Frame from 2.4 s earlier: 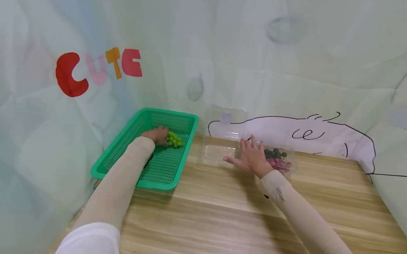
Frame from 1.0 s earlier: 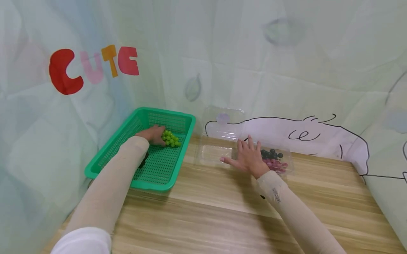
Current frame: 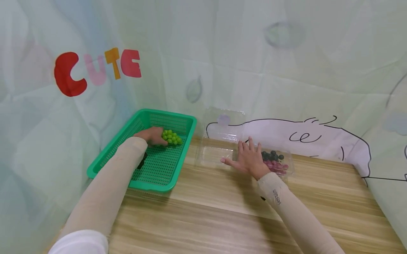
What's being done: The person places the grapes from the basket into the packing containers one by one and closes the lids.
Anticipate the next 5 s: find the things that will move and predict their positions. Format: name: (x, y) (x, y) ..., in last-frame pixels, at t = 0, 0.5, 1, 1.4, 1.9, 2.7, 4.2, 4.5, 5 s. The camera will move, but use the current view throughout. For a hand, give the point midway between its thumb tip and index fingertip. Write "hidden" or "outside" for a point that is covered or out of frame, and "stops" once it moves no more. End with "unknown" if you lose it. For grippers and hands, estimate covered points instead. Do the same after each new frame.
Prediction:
bunch of green grapes: (170, 138) (171, 136) (171, 137) (170, 134) (169, 132) (168, 131) (182, 127) (189, 127) (197, 128)
left hand: (159, 138) (160, 137) (162, 139) (162, 136) (162, 135) (161, 134) (174, 129) (180, 129) (188, 131)

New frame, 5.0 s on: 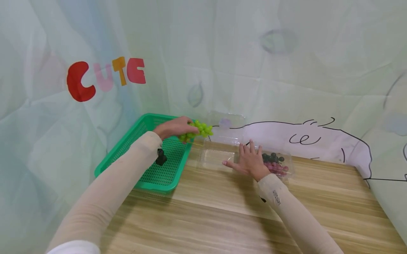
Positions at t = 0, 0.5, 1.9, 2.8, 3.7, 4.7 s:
bunch of green grapes: (198, 131) (206, 132) (217, 137) (222, 143) (226, 148) (227, 151)
left hand: (189, 133) (198, 133) (208, 141) (214, 146) (216, 151) (217, 150)

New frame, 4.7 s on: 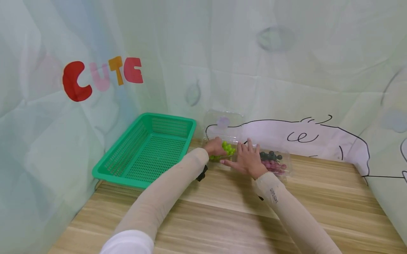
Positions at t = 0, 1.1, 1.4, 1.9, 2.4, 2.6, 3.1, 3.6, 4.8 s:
left hand: (215, 149) (215, 152) (216, 154) (216, 154) (216, 154) (216, 154) (215, 155) (214, 153) (211, 142)

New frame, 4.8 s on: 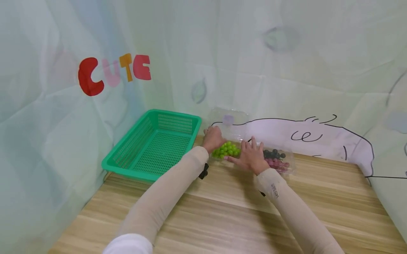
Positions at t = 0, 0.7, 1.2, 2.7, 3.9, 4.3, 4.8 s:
left hand: (215, 139) (207, 138) (204, 143) (197, 145) (201, 153) stops

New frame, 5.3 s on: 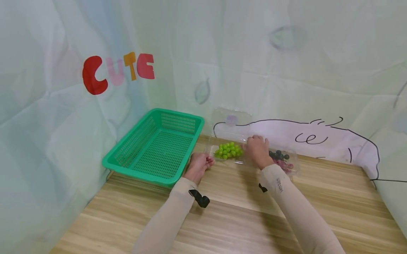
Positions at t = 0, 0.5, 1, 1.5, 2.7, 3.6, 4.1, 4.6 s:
right hand: (237, 145) (239, 137) (239, 137) (240, 137) (244, 131) (242, 132) (242, 138) (241, 144)

